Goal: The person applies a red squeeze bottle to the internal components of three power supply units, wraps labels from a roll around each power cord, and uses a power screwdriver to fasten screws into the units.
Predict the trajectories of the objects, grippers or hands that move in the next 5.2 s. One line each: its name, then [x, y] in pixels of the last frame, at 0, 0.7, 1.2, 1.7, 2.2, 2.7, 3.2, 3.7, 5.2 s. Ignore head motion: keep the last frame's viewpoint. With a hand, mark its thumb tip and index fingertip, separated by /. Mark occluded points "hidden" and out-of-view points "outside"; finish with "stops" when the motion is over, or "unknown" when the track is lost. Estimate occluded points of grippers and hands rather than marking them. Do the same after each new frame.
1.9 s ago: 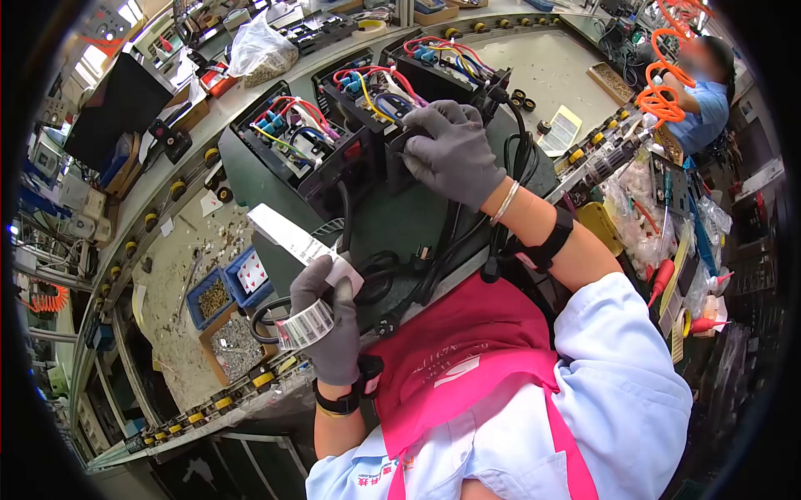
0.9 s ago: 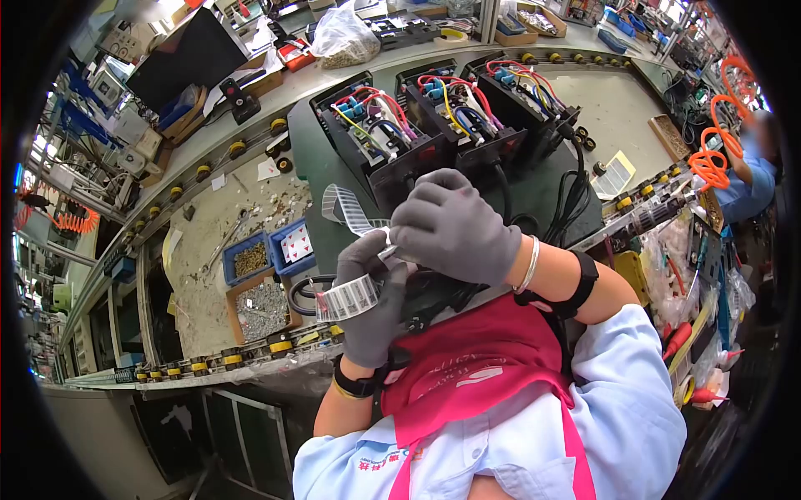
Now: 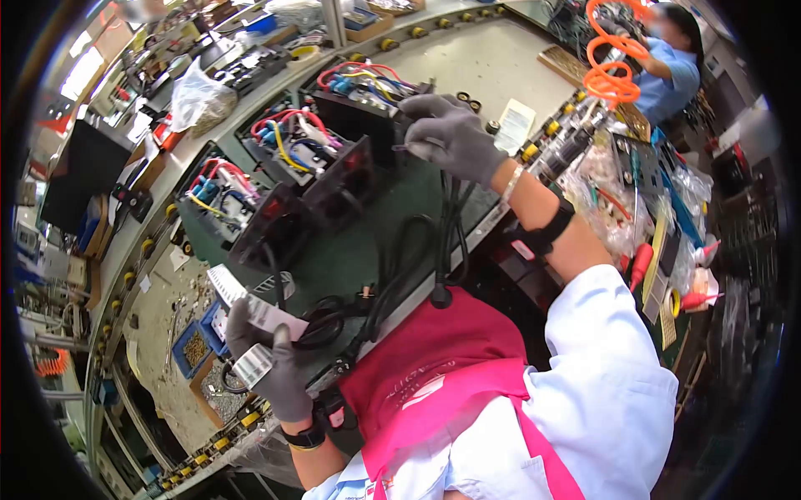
white barcode label strip: [259, 317] [258, 319] [258, 319] [259, 319] [258, 319] [176, 380] [440, 337] [613, 216] [533, 230]
bundled black power cord: [318, 322] [318, 322] [318, 322] [318, 322] [318, 322] [318, 322] [318, 322] [318, 322] [353, 366]
left hand: [281, 329]/[237, 302] [275, 329]/[238, 303] [274, 328]/[238, 303] [278, 328]/[241, 303] [275, 327]/[238, 304] [194, 381]/[142, 372] [503, 384]/[502, 356] [582, 286]/[597, 216] [196, 352]/[187, 345]
right hand: [413, 146]/[412, 141] [420, 135]/[416, 127] [416, 137]/[415, 128] [416, 136]/[416, 127] [413, 134]/[416, 127] [453, 97]/[458, 100] [527, 338]/[457, 257] [653, 174]/[656, 149] [339, 365]/[330, 340]

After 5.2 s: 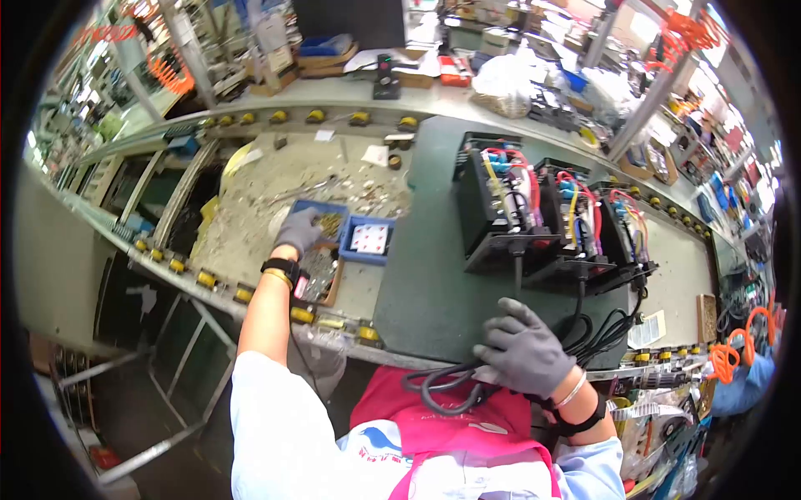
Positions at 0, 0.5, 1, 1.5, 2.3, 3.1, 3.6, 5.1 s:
pneumatic power screwdriver: [663, 380] [663, 380] [663, 380] [662, 382] [537, 353] [518, 344] [520, 363] [512, 351]
bundled black power cord: [457, 379] [447, 329] stops
left hand: [320, 227]/[317, 214] [330, 228]/[330, 215] [321, 220]/[317, 217] [317, 214]/[313, 214] [419, 255]/[413, 250] [318, 252]/[316, 249] [331, 278]/[326, 256] [312, 269]/[313, 265]
right hand: [478, 375]/[486, 353] [551, 368]/[555, 348] [710, 370]/[714, 374] [688, 370]/[684, 372] [534, 403]/[552, 384] [498, 377]/[524, 320] [509, 403]/[539, 351] [503, 388]/[531, 337]

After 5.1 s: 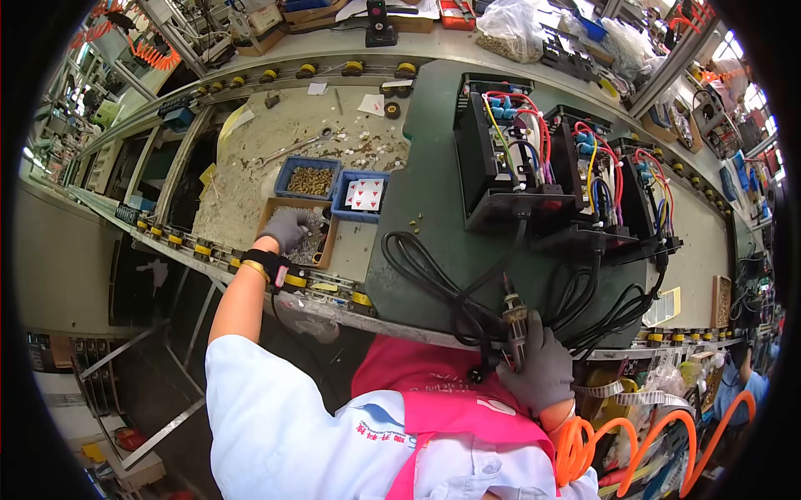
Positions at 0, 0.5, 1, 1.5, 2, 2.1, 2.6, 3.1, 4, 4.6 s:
pneumatic power screwdriver: [516, 325] [515, 324] [515, 322] [532, 339] [527, 368] [489, 358] [484, 336] [481, 332] [479, 331] [510, 339]
bundled black power cord: [444, 290] [444, 290] [444, 290] [445, 290] [472, 318] [472, 318] [467, 298] stops
left hand: [306, 231]/[307, 225] [376, 198]/[372, 200] [398, 195]/[402, 200] [406, 238]/[402, 233] [441, 324]/[441, 320] [429, 308]/[431, 304] [399, 216]/[397, 227] [370, 216]/[364, 231] [387, 230]/[388, 217] [414, 219]/[413, 209]
right hand: [503, 367]/[537, 311] [501, 365]/[536, 311] [501, 364]/[537, 307] [530, 379]/[543, 319] [528, 434]/[534, 346] [487, 411]/[495, 332] [475, 382]/[492, 315] [475, 379]/[493, 312] [471, 374]/[490, 308] [503, 391]/[518, 310]

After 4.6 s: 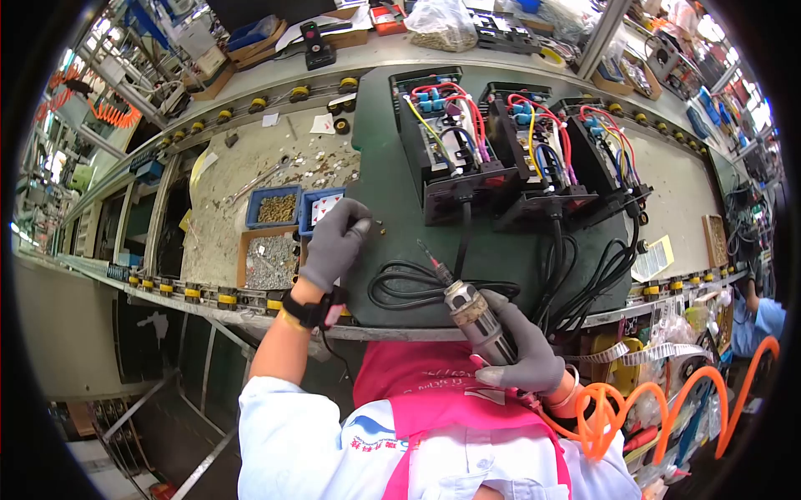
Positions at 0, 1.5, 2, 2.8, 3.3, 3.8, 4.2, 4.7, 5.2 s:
pneumatic power screwdriver: [478, 321] [477, 332] [482, 300] [488, 307] [484, 297] [485, 298] [485, 296] [491, 309] [488, 308]
yellow-green ground wire: [429, 130] [429, 130] [429, 130] [429, 130] [432, 146] [436, 146] [443, 144] [439, 149] [449, 163]
left hand: [370, 225]/[367, 216] [416, 233]/[431, 242] [431, 212]/[418, 179] [441, 209]/[443, 192] [406, 120]/[388, 103] [411, 106]/[410, 101] [429, 175]/[430, 165] [426, 181]/[430, 163] [431, 195]/[434, 183]
right hand: [480, 374]/[482, 292] [474, 383]/[485, 300] [469, 355]/[491, 269] [484, 360]/[490, 275] [480, 351]/[485, 273] [480, 350]/[488, 271] [480, 349]/[491, 278] [476, 368]/[495, 288] [474, 365]/[489, 290]

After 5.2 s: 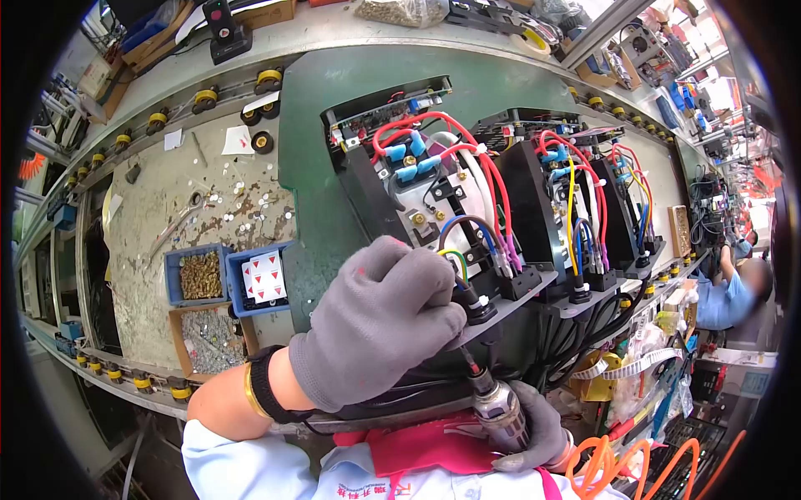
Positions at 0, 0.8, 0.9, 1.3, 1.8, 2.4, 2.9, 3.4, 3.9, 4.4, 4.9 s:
yellow-green ground wire: [452, 254] [443, 256] [442, 256] [440, 255] [443, 262] [450, 278] [472, 275] [460, 251] [462, 256] [456, 256] [450, 255]
left hand: [438, 329]/[445, 323] [447, 334]/[445, 322] [447, 330]/[443, 327] [413, 334]/[441, 330] [413, 326]/[450, 324] [442, 342]/[423, 306] [422, 333]/[434, 320] [445, 326]/[449, 324] [447, 330]/[461, 320] [433, 341]/[457, 326] [430, 344]/[448, 326]

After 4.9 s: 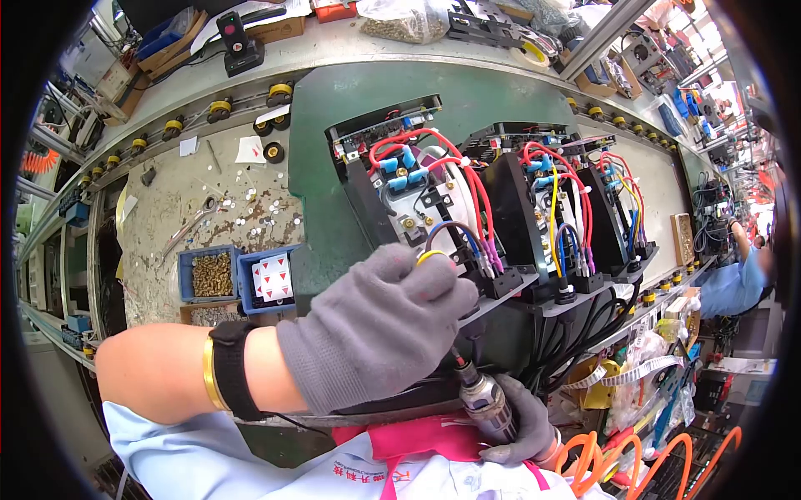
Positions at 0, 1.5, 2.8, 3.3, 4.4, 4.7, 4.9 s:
left hand: [417, 335]/[433, 318] [427, 335]/[451, 310] [439, 342]/[448, 322] [425, 332]/[450, 315] [398, 354]/[448, 314] [398, 349]/[446, 314] [405, 339]/[425, 302]

